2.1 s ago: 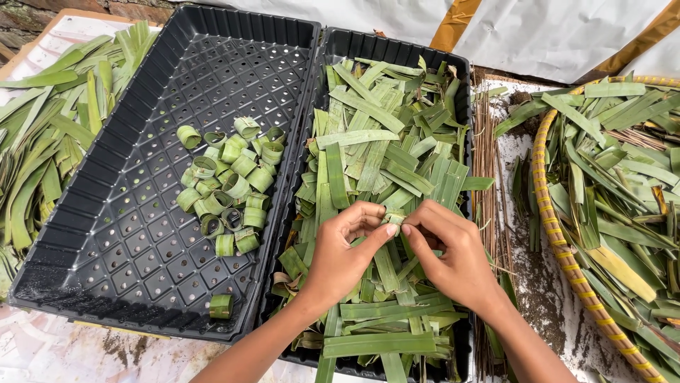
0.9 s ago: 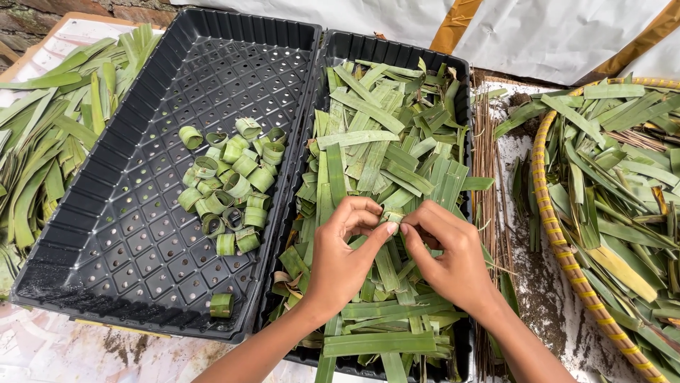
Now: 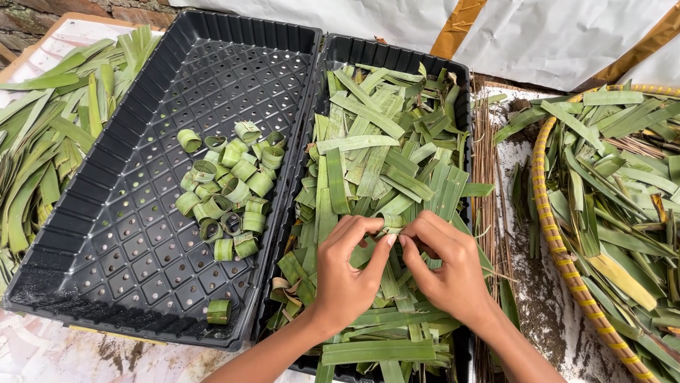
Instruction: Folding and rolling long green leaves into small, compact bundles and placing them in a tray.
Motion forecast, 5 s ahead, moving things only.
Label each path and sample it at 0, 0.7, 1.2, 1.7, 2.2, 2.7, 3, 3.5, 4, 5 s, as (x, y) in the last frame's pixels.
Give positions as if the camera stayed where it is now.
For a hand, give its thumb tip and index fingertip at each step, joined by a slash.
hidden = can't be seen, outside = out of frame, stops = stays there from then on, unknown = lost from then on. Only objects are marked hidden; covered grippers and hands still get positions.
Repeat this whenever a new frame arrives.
small rolled green leaf ring: (392, 224) (389, 227) (392, 225) (391, 225) (379, 222) (383, 227) (362, 233) hidden hidden hidden
thin brown stick: (497, 274) (493, 276) (500, 264) (497, 266) (500, 272) (467, 232) (439, 239) (447, 229) stops
left hand: (390, 236)/(388, 232) (385, 229)/(391, 224) (390, 231)/(397, 229) (388, 231)/(395, 229) (377, 230)/(379, 227) (371, 225)/(381, 226) (348, 234)/(358, 231) (258, 225)/(268, 230) (338, 231)/(342, 209) (370, 222)/(384, 222)
right hand: (404, 237)/(405, 248) (404, 238)/(402, 242) (407, 237)/(402, 242) (404, 239)/(400, 245) (405, 236)/(406, 235) (391, 230)/(391, 233) (368, 230)/(368, 235) (294, 176)/(281, 175) (383, 227)/(379, 216) (395, 240)/(397, 222)

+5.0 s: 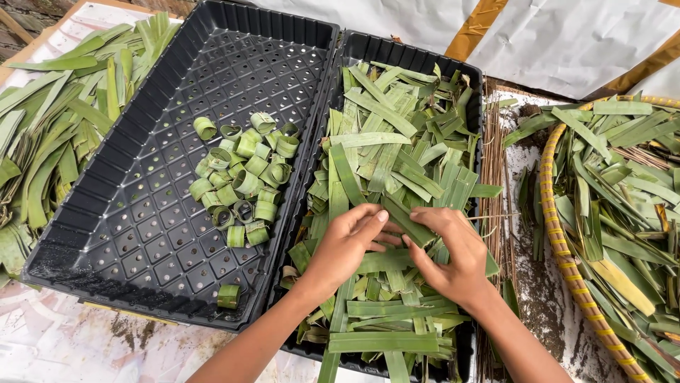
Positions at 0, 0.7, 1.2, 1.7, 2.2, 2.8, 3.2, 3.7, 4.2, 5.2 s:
green leaf strip: (407, 220) (416, 226) (403, 232) (409, 225) (395, 231) (396, 223) (402, 226) (420, 215) (420, 214) (396, 201)
thin brown stick: (480, 217) (480, 217) (480, 217) (480, 217) (480, 217) (480, 217) (480, 217) (480, 217) (480, 217) (517, 247)
left hand: (384, 216)/(396, 216) (399, 250)/(410, 227) (396, 229)/(407, 233) (399, 234)/(415, 230) (389, 227)/(401, 234) (390, 225)/(399, 217) (391, 228)/(401, 222) (398, 217)/(402, 208) (415, 219)/(419, 217) (390, 208)/(396, 205)
right hand: (407, 235)/(410, 218) (425, 214)/(429, 197) (415, 237)/(406, 235) (415, 230)/(411, 207) (410, 239)/(402, 233) (395, 255)/(394, 237) (397, 239)/(415, 236) (419, 220)/(427, 231) (419, 212)/(422, 227) (433, 217)/(421, 221)

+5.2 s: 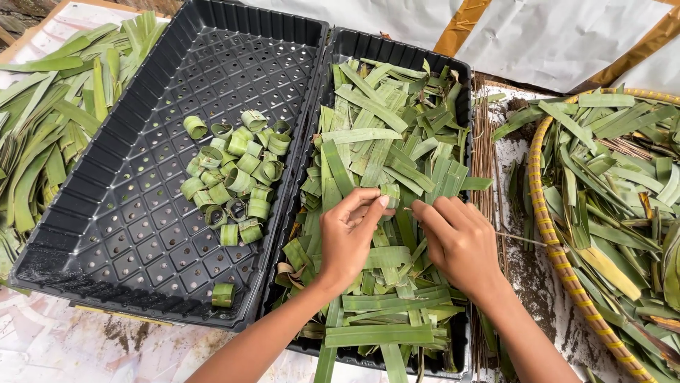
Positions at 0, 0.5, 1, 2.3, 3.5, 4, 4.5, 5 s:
green leaf strip: (390, 196) (398, 202) (399, 204) (402, 212) (403, 215) (402, 211) (411, 214) (398, 207)
thin brown stick: (508, 236) (503, 266) (499, 269) hidden hidden hidden hidden hidden
left hand: (383, 203)/(389, 200) (392, 211)/(397, 206) (395, 214)/(405, 212) (386, 213)/(404, 211) (395, 219)/(406, 215) (398, 222)/(390, 193) (413, 235)/(403, 206) (394, 220)/(395, 197)
right hand: (426, 212)/(415, 215) (416, 221)/(405, 228) (412, 219)/(412, 239) (418, 214)/(409, 228) (434, 209)/(417, 229) (413, 218)/(404, 196) (418, 214)/(408, 215) (413, 222)/(401, 191)

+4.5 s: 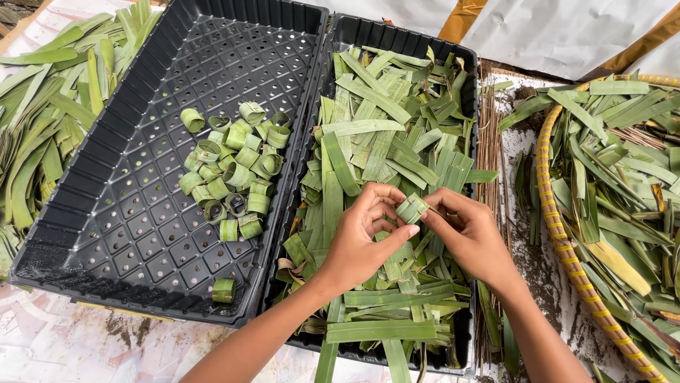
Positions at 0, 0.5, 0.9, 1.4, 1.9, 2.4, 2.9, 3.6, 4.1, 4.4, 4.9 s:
green leaf strip: (412, 209) (400, 201) (355, 228) (307, 179) (255, 124) stops
green leaf strip: hidden hidden hidden hidden hidden (404, 210) (386, 222) (402, 215) (411, 235) (414, 232) (411, 220)
left hand: (414, 230)/(403, 200) (395, 215)/(396, 191) (327, 238)/(323, 207) (237, 178)/(205, 135) (365, 216)/(374, 197) (390, 209)/(387, 205) (362, 197)/(357, 172) (399, 218)/(401, 226) (406, 231)/(407, 230) (410, 232)/(418, 225) (398, 220)/(413, 214)
right hand: (419, 208)/(409, 210) (414, 217)/(401, 185) (363, 242)/(352, 235) (326, 155)/(304, 141) (382, 222)/(380, 207) (383, 249)/(385, 248) (375, 269)/(377, 270) (415, 230)/(429, 197) (425, 214)/(422, 229) (426, 218)/(422, 230) (421, 225)/(418, 215)

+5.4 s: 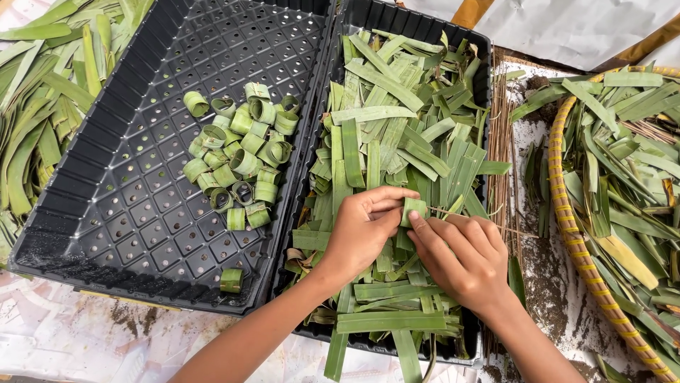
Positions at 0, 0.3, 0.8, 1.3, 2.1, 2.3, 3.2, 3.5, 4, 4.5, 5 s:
green leaf strip: (413, 213) (413, 212) (414, 207) (430, 219) (417, 197) (417, 195) (415, 200) (417, 207) (423, 212) (419, 220) (423, 210)
thin brown stick: (510, 230) (510, 230) (510, 230) (510, 230) (538, 238) (532, 237) (541, 279) (549, 276) (565, 271) hidden hidden
left hand: (403, 213)/(417, 194) (400, 211)/(415, 192) (399, 207)/(418, 187) (414, 219)/(436, 203) (412, 207)/(416, 200) (410, 205)/(416, 200) (412, 212)/(413, 203) (413, 218)/(415, 211) (415, 213)/(424, 209) (414, 214)/(422, 220) (421, 222)/(423, 202)
right hand: (422, 228)/(413, 221) (414, 238)/(417, 221) (412, 233)/(422, 225) (425, 226)/(436, 240) (431, 206)/(434, 201) (438, 208)/(436, 216) (431, 223)/(424, 218) (429, 229)/(427, 236) (443, 224)/(438, 232) (436, 230)/(429, 235) (436, 221)/(433, 231)

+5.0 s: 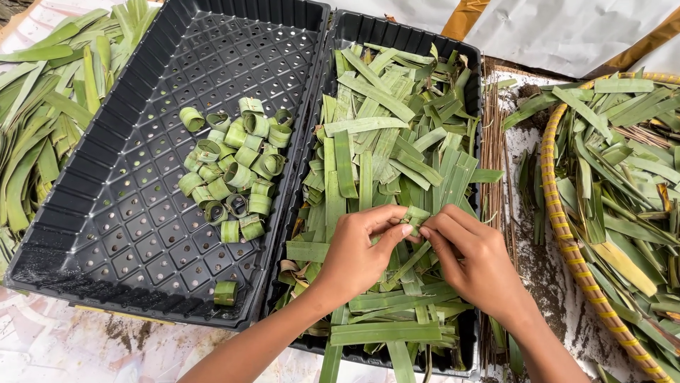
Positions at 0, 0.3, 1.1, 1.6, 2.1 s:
left hand: (412, 232)/(414, 211) (413, 230)/(418, 215) (413, 235)/(416, 230) (409, 223)/(419, 217) (415, 224)/(424, 220)
right hand: (427, 230)/(425, 240) (427, 233)/(425, 240) (424, 231)/(422, 242) (433, 222)/(436, 223) (430, 221)/(433, 225)

